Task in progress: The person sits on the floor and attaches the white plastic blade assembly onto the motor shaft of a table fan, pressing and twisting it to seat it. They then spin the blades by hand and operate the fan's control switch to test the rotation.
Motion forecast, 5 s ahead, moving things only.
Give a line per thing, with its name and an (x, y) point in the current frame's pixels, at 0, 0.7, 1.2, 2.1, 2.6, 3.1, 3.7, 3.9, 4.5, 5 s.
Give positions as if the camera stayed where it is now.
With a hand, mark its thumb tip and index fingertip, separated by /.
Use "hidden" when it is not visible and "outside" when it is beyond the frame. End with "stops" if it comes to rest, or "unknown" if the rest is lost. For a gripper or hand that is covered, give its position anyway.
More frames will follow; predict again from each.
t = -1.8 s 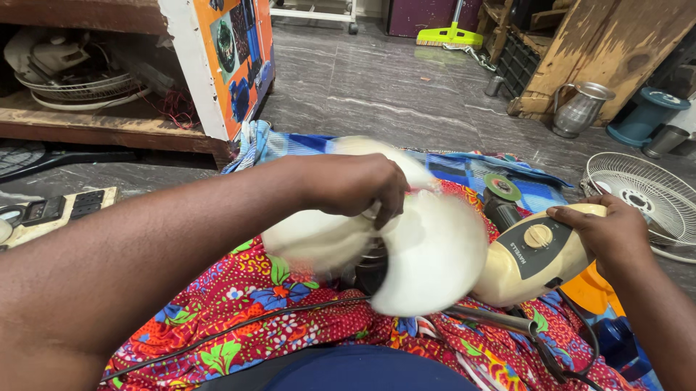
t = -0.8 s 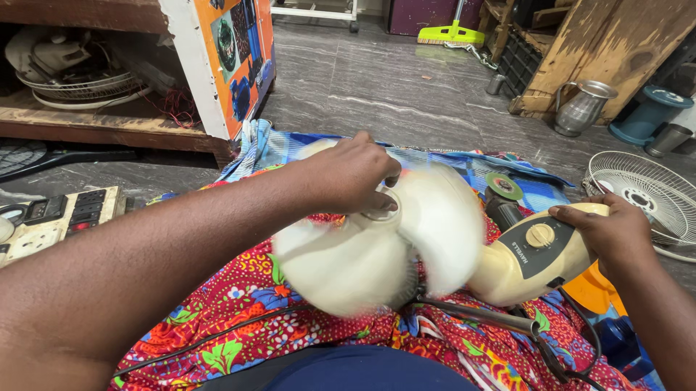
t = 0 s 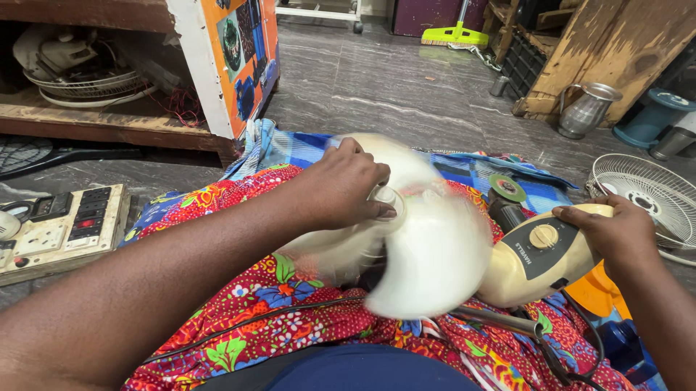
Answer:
cream table fan body with control knob: (538, 255) (536, 253) (532, 252) (536, 252) (534, 251) (526, 244) (534, 237) stops
left hand: (390, 221)/(373, 189) (368, 188)/(384, 169) (219, 217)/(199, 184) (378, 276)/(385, 245) (368, 288)/(380, 262) (357, 291)/(371, 265) (355, 289)/(363, 261) (342, 294)/(353, 268) (366, 258)/(367, 151) (363, 262)/(365, 163)
right hand: (560, 214)/(580, 212) (555, 211)/(580, 211) (551, 210)/(576, 210) (555, 209)/(581, 209) (553, 212)/(599, 200) (541, 204)/(549, 187) (486, 268)/(481, 248) (483, 265)/(480, 245) (481, 264)/(475, 228) (475, 259)/(468, 236)

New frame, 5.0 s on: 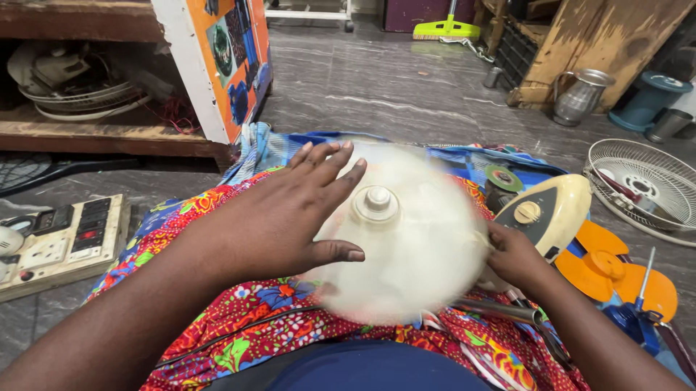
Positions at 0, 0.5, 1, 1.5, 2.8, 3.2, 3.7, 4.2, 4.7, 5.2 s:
left hand: (362, 259)/(360, 161) (366, 237)/(360, 164) (357, 220)/(369, 181) (357, 219)/(371, 177) (364, 214)/(375, 167) (362, 212)/(373, 165) (369, 216)/(379, 164) (365, 227)/(368, 161) stops

